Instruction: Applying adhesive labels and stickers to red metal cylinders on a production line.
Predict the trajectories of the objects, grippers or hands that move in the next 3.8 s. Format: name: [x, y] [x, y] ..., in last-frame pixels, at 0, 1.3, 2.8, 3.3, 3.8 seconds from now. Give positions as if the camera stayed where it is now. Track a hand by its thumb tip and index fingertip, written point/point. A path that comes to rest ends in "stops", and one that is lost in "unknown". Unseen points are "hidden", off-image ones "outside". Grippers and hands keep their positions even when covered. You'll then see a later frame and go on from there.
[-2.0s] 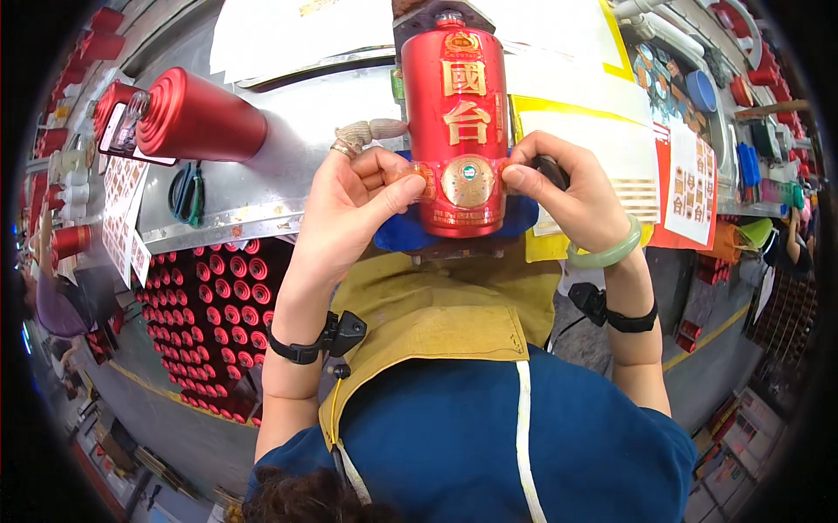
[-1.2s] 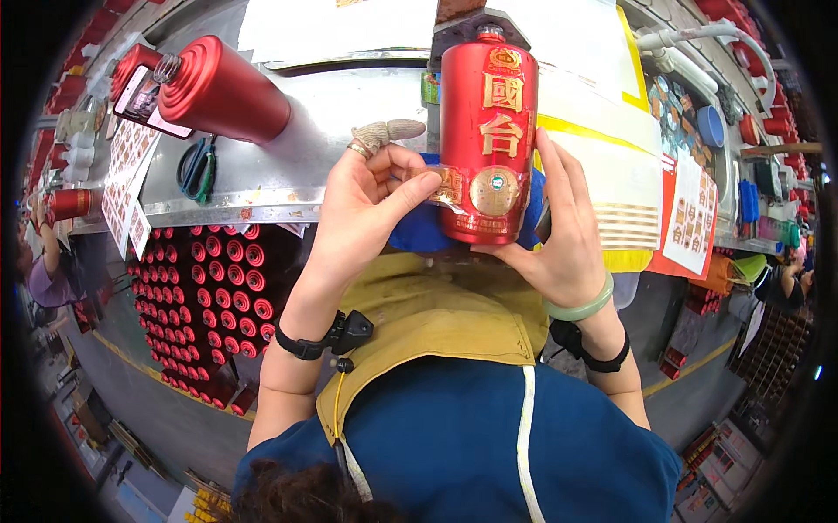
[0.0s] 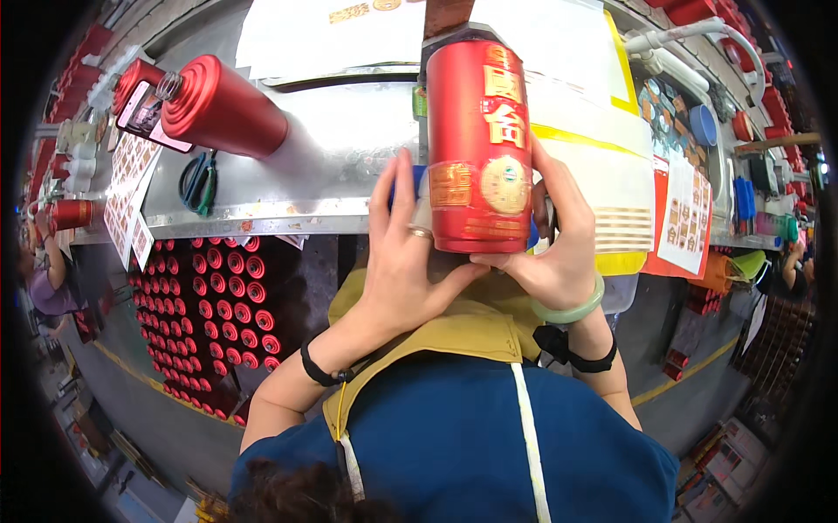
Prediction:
gold label strip with round medallion: [484, 186] [470, 196] [473, 197] stops
dark green scraper card: [547, 216] [580, 163] [533, 241] [554, 225] [559, 219]
left hand: [473, 261]/[442, 179] [465, 231]/[430, 133] [456, 195]/[429, 122] [447, 192]/[430, 123] [456, 199]/[429, 121]
right hand: [472, 251]/[532, 137] [590, 144]/[571, 130] [532, 206]/[531, 200] [512, 205]/[516, 209] [515, 202]/[521, 182]

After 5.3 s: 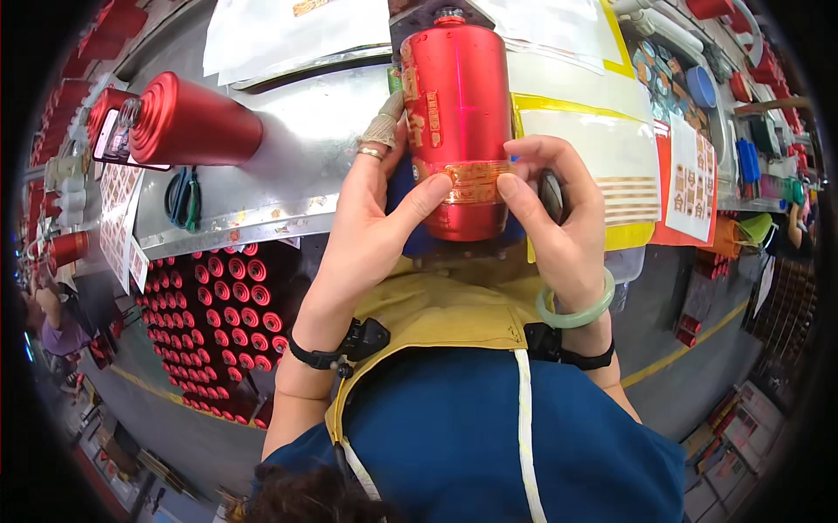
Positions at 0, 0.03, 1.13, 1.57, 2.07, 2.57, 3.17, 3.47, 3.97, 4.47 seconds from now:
gold label strip with round medallion: [469, 182] [467, 182] [463, 176] [456, 177] [450, 176] [458, 179] [438, 182] [434, 182] [474, 178] [459, 176]
dark green scraper card: [551, 196] [550, 197] [556, 183] [525, 187] [501, 133] [572, 167] [516, 190] [510, 201] [564, 205] [524, 209]
left hand: [452, 179]/[407, 99] [451, 179]/[406, 99] [489, 251]/[470, 164] [449, 217]/[451, 163] [457, 213]/[403, 125] [477, 225]/[496, 183] [461, 217]/[393, 117] [475, 217]/[398, 111] [458, 213]/[419, 112] [402, 173]/[403, 124]
right hand: [504, 182]/[509, 153] [502, 182]/[508, 152] [563, 165]/[566, 145] [539, 173]/[541, 133] [535, 168]/[519, 153] [582, 151]/[604, 120] [536, 163]/[530, 142] [531, 175]/[533, 152] [552, 174]/[555, 143] [468, 226]/[515, 130]

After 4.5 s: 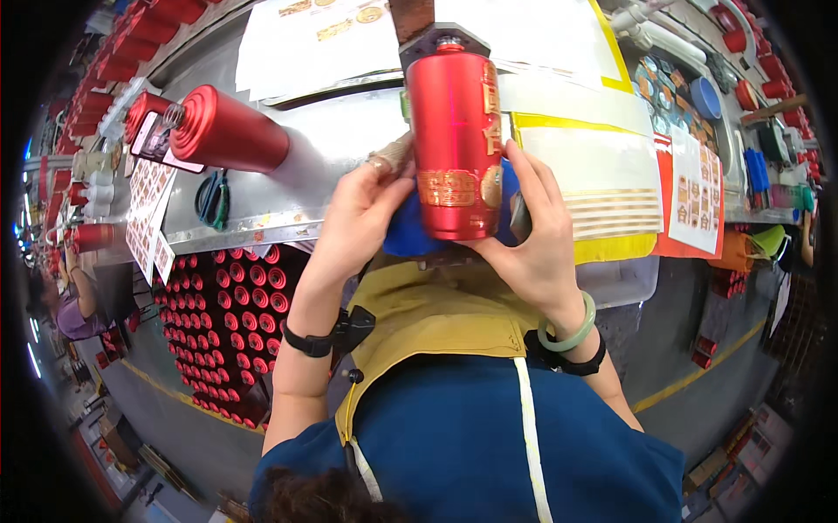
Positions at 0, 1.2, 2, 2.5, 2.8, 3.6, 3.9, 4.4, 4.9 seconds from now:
dark green scraper card: [519, 216] [526, 212] [539, 186] [537, 184] [536, 183] [536, 184] [536, 183] [535, 184] [524, 174]
left hand: [410, 185]/[413, 141] [438, 192]/[409, 134] [452, 193]/[434, 129] [413, 185]/[402, 142] [419, 192]/[402, 142] [421, 185]/[407, 167] [421, 186]/[407, 162] [420, 187]/[402, 144] [458, 242]/[418, 170]
right hand: [469, 233]/[509, 143] [473, 245]/[508, 151] [491, 189]/[497, 139] [484, 189]/[496, 138] [485, 189]/[496, 138] [478, 191]/[496, 139] [475, 190]/[496, 141] [475, 190]/[496, 141] [505, 176]/[515, 136]

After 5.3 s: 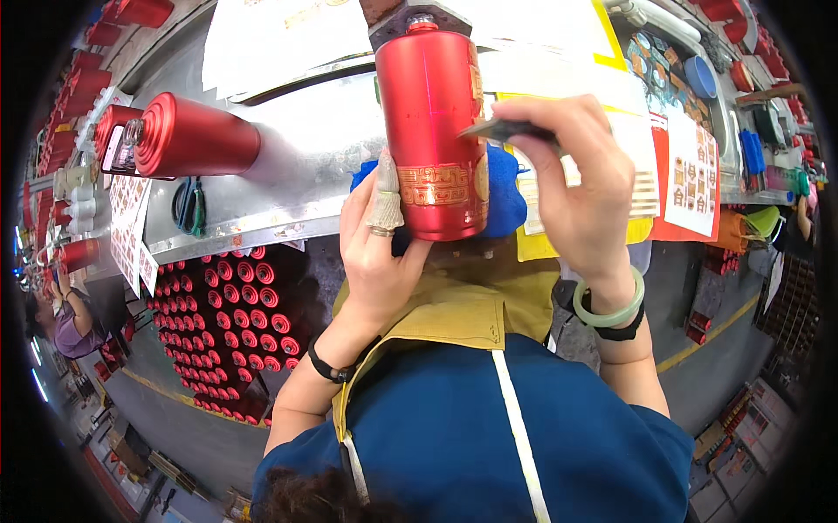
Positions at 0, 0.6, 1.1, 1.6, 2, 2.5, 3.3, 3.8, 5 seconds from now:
gold label strip with round medallion: [443, 183] [443, 180] [424, 179] [460, 183] [460, 176] [446, 178] stops
dark green scraper card: [508, 132] [545, 156] [477, 162] [454, 164] [512, 143] [582, 121] [516, 204] [519, 202] [538, 234]
left hand: [433, 226]/[396, 166] [440, 218]/[457, 188] [432, 210]/[392, 145] [426, 215]/[389, 142] [456, 215]/[397, 133] [441, 215]/[392, 140] [419, 203]/[383, 127] [412, 219]/[380, 127] [417, 225]/[418, 193]
right hand: [526, 144]/[506, 112] [554, 156]/[559, 116] [488, 216]/[470, 201] [497, 171]/[470, 150] [496, 78]/[465, 62] [591, 116]/[598, 86] [448, 248]/[495, 138] [456, 247]/[489, 143] [466, 251]/[487, 185]

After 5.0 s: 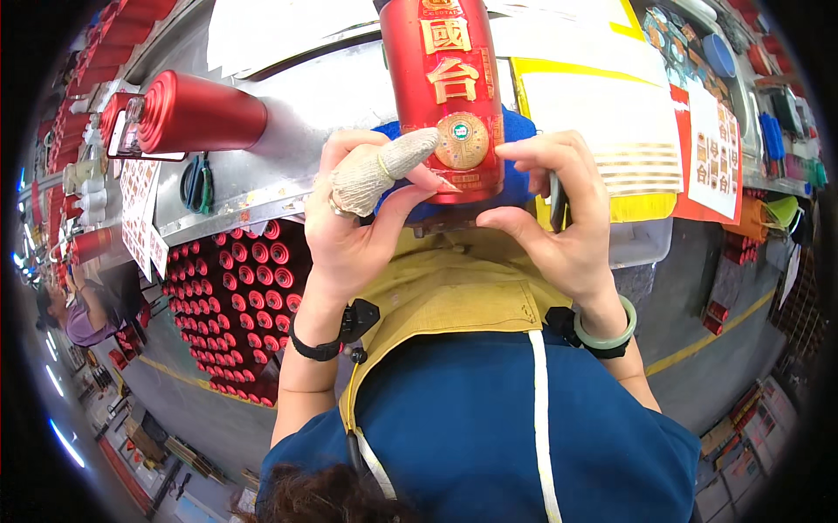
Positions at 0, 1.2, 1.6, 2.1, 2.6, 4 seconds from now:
dark green scraper card: [558, 200] [539, 161] [538, 158] [532, 155] [535, 155] [543, 171]
left hand: [429, 191]/[428, 154] [454, 175]/[390, 89] [473, 173]/[385, 89] [407, 141]/[381, 87] [428, 162]/[390, 92] [480, 169]/[411, 89]
right hand: [481, 219]/[503, 146] [477, 174]/[507, 153] [482, 161]/[506, 149] [468, 173]/[505, 148] [468, 177]/[505, 143] [497, 166]/[504, 155]

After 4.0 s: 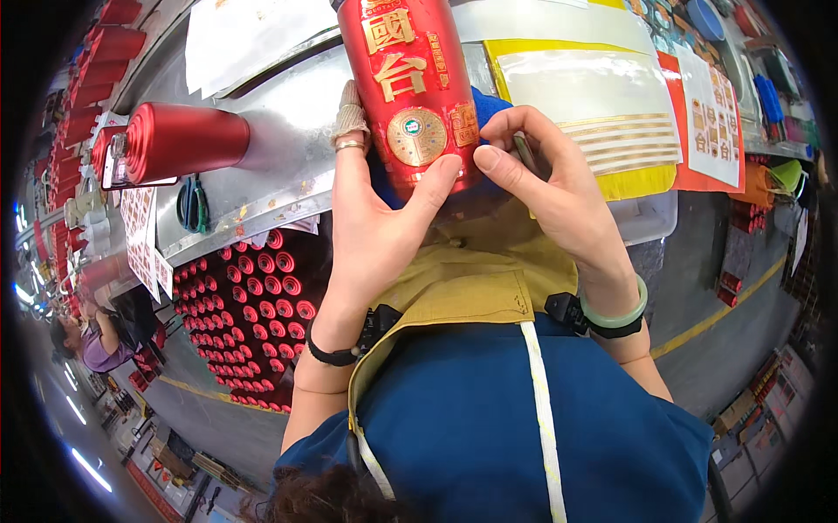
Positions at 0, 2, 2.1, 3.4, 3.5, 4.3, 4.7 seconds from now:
gold label strip with round medallion: [419, 135] [443, 131] [443, 131] [446, 132] [448, 131] [423, 133] [440, 134]
left hand: [457, 160]/[380, 87] [414, 168]/[362, 94] [413, 167]/[362, 93] [450, 177]/[461, 159] [451, 178]/[461, 159] [430, 179]/[386, 110] [458, 180]/[472, 161]
right hand: [475, 155]/[483, 142] [457, 164]/[478, 116] [457, 163]/[478, 116] [493, 122]/[479, 115] [495, 122]/[479, 114] [480, 154]/[485, 114] [498, 132]/[484, 113]

